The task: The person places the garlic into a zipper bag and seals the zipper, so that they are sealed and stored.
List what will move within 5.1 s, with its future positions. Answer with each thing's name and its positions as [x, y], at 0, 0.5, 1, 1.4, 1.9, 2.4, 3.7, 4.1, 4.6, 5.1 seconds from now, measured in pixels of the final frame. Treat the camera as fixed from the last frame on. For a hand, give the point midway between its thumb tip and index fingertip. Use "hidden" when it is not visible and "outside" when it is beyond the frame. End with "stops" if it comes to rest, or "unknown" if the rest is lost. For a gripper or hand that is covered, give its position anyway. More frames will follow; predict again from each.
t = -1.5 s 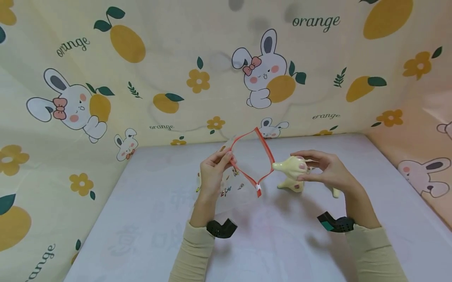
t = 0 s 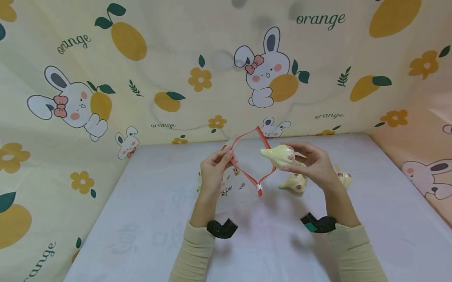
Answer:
cream garlic bulb with purple marks: [281, 157] [276, 156] [274, 157] [272, 157] [269, 159] [268, 159] [263, 164] [259, 166] hidden hidden
right hand: [289, 156] [284, 157] [283, 158] [282, 158] [279, 159] [277, 159] [271, 163] [271, 164] [272, 163] [284, 162]

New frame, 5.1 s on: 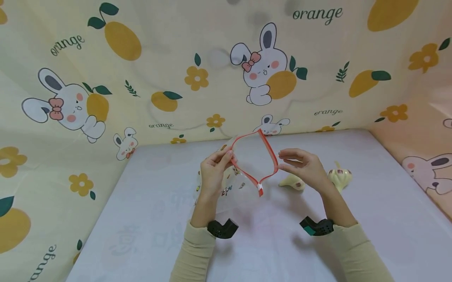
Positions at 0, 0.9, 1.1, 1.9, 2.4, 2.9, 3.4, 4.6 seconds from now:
right hand: [283, 160] [310, 159] [314, 159] [340, 160] [345, 163] [344, 168] stops

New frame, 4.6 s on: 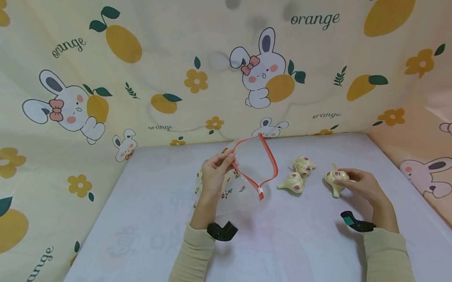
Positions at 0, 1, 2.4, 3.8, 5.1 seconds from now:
cream garlic bulb with purple marks: [337, 180] [328, 170] [297, 160] [293, 159] [289, 156]
right hand: [341, 174] [333, 168] [303, 157] [298, 156] [293, 155]

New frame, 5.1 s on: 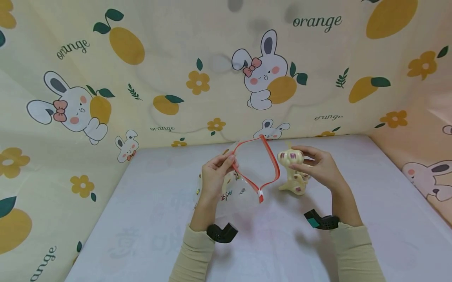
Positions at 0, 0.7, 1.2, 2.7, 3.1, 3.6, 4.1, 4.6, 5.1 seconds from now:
cream garlic bulb with purple marks: [291, 158] [289, 156] [285, 157] [274, 160] [270, 163] [269, 166] [236, 186] hidden hidden
right hand: [295, 157] [295, 155] [290, 155] [279, 160] [275, 162] [272, 164] [273, 166] [280, 162] [292, 165]

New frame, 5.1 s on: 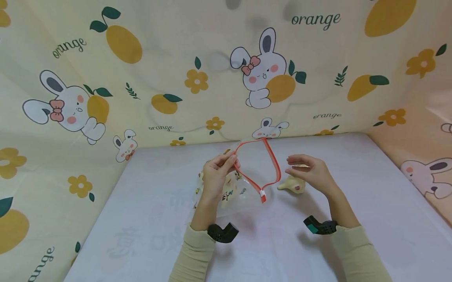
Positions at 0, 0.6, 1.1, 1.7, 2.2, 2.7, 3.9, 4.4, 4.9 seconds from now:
right hand: [291, 164] [310, 159] [302, 167] [297, 175] [296, 179] [295, 180] [296, 180] [296, 176] [298, 173]

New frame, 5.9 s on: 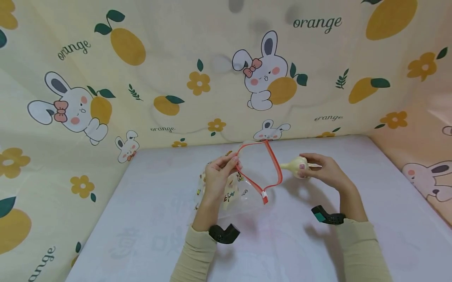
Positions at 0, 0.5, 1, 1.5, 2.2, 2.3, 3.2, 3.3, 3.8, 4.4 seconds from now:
cream garlic bulb with purple marks: [298, 166] [298, 163] [297, 162] [299, 160] [293, 161] [292, 161] [285, 163] [284, 164] [280, 166] [276, 169]
right hand: [302, 163] [302, 161] [302, 160] [304, 158] [298, 160] [297, 160] [290, 162] [289, 163] [286, 166] [282, 169]

